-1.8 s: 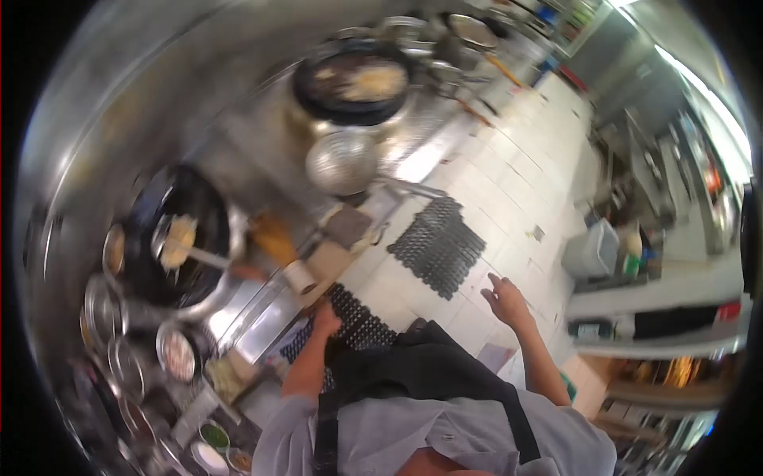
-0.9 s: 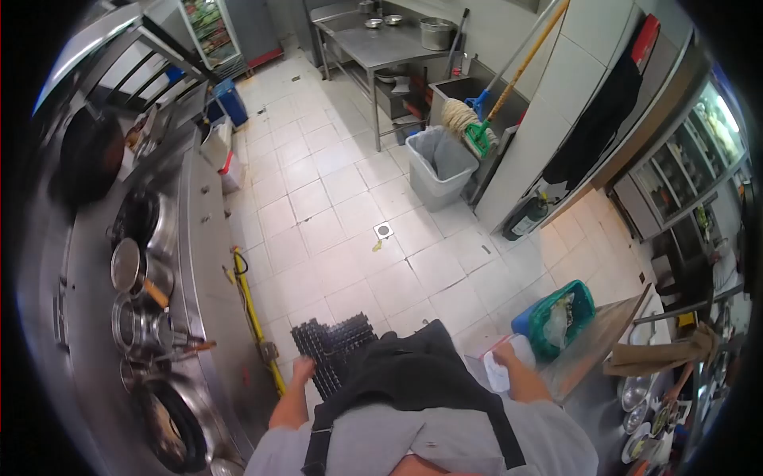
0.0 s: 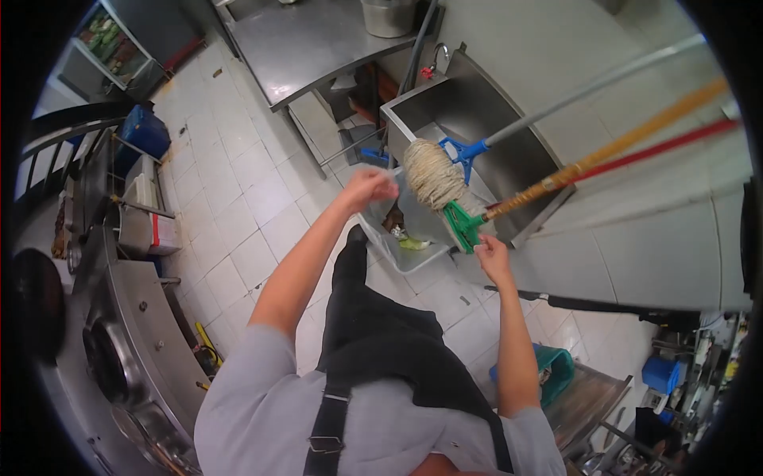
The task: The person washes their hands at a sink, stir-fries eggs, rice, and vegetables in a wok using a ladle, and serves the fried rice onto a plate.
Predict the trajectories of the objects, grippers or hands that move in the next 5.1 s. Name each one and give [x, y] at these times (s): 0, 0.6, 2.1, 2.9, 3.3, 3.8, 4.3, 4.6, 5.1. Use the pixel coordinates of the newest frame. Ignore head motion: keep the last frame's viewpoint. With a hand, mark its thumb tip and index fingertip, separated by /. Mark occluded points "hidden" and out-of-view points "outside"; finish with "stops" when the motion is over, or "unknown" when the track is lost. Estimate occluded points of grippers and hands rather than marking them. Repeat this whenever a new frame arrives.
large wire mesh skimmer: [160, 456] [160, 456] [160, 456] [160, 456] [160, 456] [160, 456] [160, 456] outside outside
left hand: [389, 177]/[392, 180] [426, 72]/[429, 77] [450, 89]/[454, 91] [419, 92]/[415, 80] [388, 279]/[385, 269] [420, 427]/[420, 422] outside outside outside
right hand: [478, 249]/[480, 241] [442, 109]/[441, 110] [440, 88]/[439, 86] [411, 345]/[414, 343] [294, 452]/[294, 451] outside [161, 453]/[162, 452] outside outside

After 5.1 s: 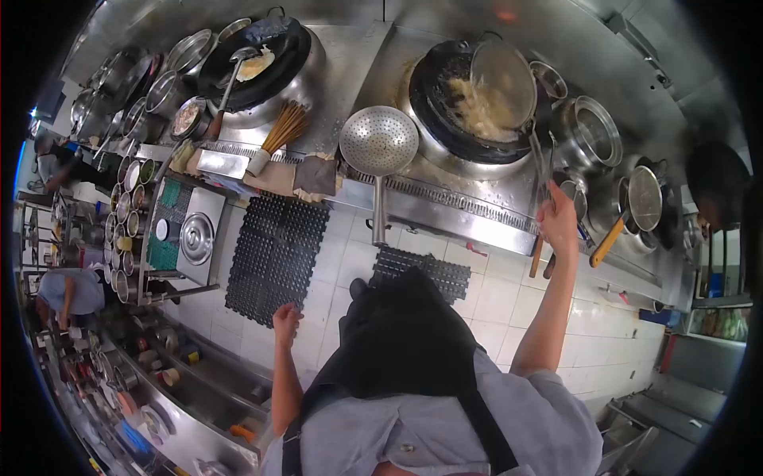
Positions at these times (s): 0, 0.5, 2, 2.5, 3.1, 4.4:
long steel ladle with wooden grip: [229, 88] [229, 88] [247, 64] [232, 72] [221, 78] [113, 253]
large wire mesh skimmer: [503, 83] [505, 71] [466, 83] stops
left hand: [296, 310]/[297, 306] [279, 332]/[280, 328] [189, 269]/[193, 273] [172, 224]/[175, 225] [176, 247]/[179, 249] [178, 348]/[180, 347]
right hand: [546, 206]/[548, 184] [538, 166]/[542, 149] [235, 90]/[241, 84] [216, 100]/[224, 96] [207, 106]/[215, 101] [112, 251]/[115, 251]

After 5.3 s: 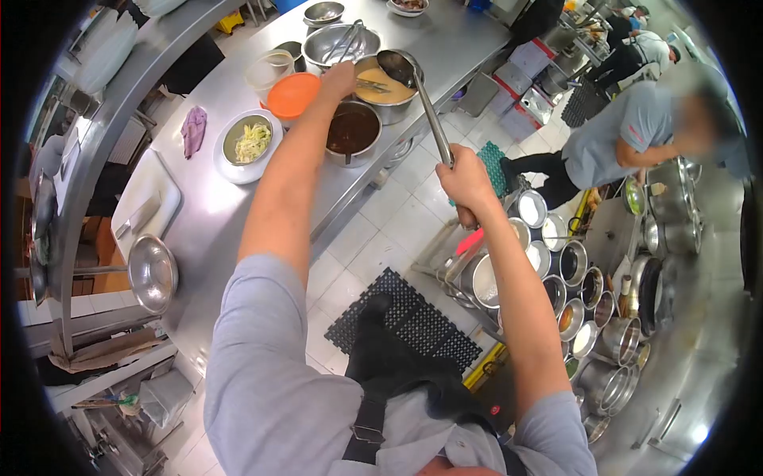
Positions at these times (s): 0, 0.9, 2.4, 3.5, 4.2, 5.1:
long steel ladle with wooden grip: [434, 125] [440, 115] outside [584, 475] [626, 387] outside
left hand: [353, 77]/[349, 71] [335, 77]/[331, 68] [480, 392]/[479, 388] [486, 364]/[481, 367] [457, 360]/[455, 365] [492, 389]/[487, 386]
right hand: [443, 166]/[449, 163] [458, 143]/[444, 145] outside outside [616, 400]/[614, 393] outside

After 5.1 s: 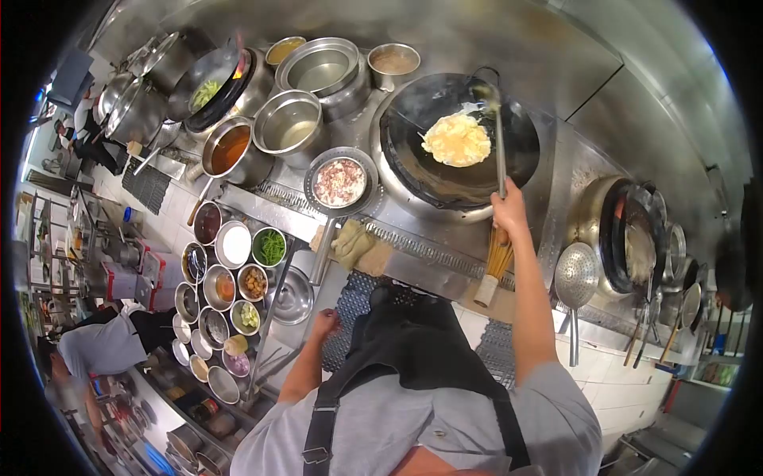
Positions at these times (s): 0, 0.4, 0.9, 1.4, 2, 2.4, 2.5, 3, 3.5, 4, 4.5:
long steel ladle with wooden grip: [501, 149] [506, 182] [496, 155] [484, 171] [484, 197] [472, 190] [477, 209] [500, 181] [550, 222] [538, 209] [482, 187]
black wok: [463, 137] [463, 137] [463, 137] [463, 137] [463, 137] [463, 137] [463, 137] [462, 140] [452, 164] [457, 155] [462, 138]
left hand: [337, 311]/[338, 314] [335, 327]/[336, 331] [327, 321]/[329, 322] [324, 324]/[326, 326] [331, 315]/[334, 315] [365, 306]/[364, 312] [373, 305]/[371, 311] [455, 216]/[452, 210] [472, 217]/[456, 217] [450, 236]/[436, 238] [446, 286]/[444, 280]
right hand: [495, 197]/[500, 179] [510, 238]/[518, 210] [491, 209]/[502, 187] [482, 212]/[492, 192] [495, 257]/[494, 235] [485, 244]/[493, 218] [500, 273]/[506, 244] [501, 248]/[513, 226] [535, 291]/[538, 274] [528, 268]/[529, 267] [497, 242]/[495, 243]

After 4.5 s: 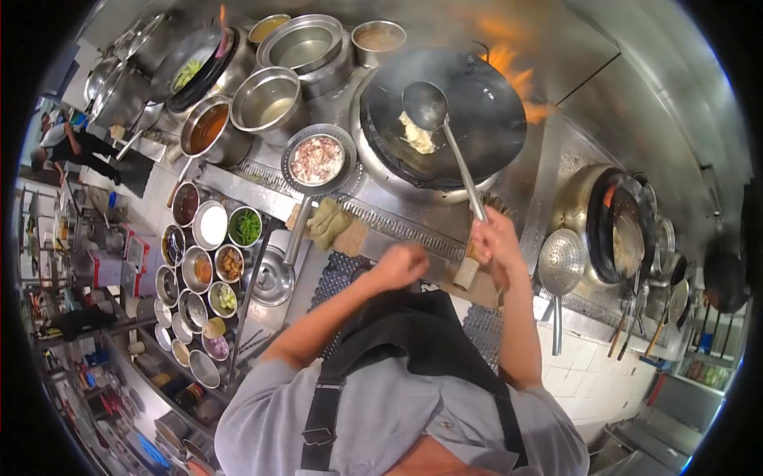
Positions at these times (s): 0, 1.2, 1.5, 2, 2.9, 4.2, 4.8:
long steel ladle with wooden grip: [461, 164] [486, 146] [460, 136] [504, 186] [467, 176] hidden hidden
small steel bowl for rice and meat: [317, 159] [317, 159] [317, 160] [328, 136] [325, 128] [320, 146] [320, 146]
left hand: [422, 267]/[421, 261] [419, 290]/[419, 291] [307, 181]/[310, 182] [306, 152]/[309, 150] [307, 143]/[311, 143] [248, 475]/outside outside
right hand: [476, 223]/[474, 224] [490, 199]/[489, 183] [477, 186]/[481, 166] [503, 267]/[515, 241] [479, 239]/[485, 203] [359, 345]/[357, 332] [363, 336]/[371, 335]

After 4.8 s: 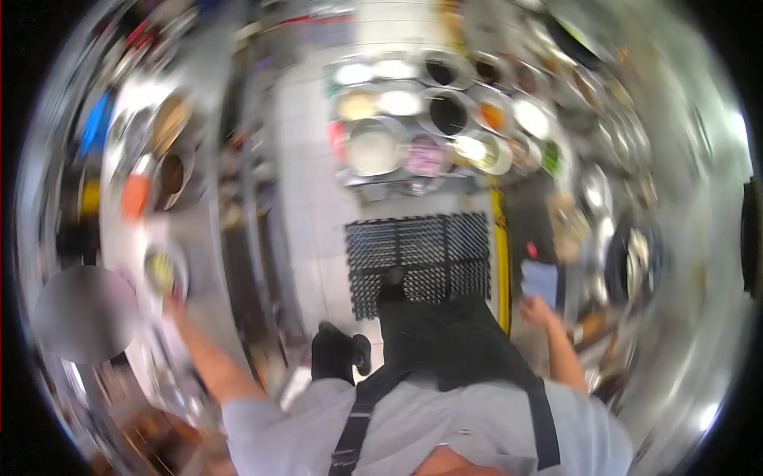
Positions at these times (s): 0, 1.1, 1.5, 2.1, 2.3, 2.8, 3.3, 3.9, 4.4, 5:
long steel ladle with wooden grip: hidden [643, 309] [644, 306] [638, 298] [642, 296] [647, 298] [626, 301] stops
small steel bowl of shredded vegetables: [161, 271] [593, 192] stops
blue cloth: [539, 281] hidden hidden hidden hidden hidden hidden [551, 285] [542, 308] hidden
left hand: [171, 279]/[168, 280] [589, 186]/[587, 184] [630, 282]/[627, 276] [628, 292]/[626, 283] [626, 289]/[623, 282] [632, 281]/[634, 278] [540, 284]/[536, 281] [551, 291]/[551, 298] [484, 264]/[486, 260] [510, 329]/[508, 323]
right hand: [520, 305]/[522, 309] [630, 330]/[641, 323] [632, 329]/[640, 324] [625, 326]/[636, 319] [631, 326]/[640, 317] [628, 325]/[640, 320] [588, 311]/[583, 313] [556, 296]/[550, 298] [519, 345]/[517, 343] [508, 437]/[513, 439]

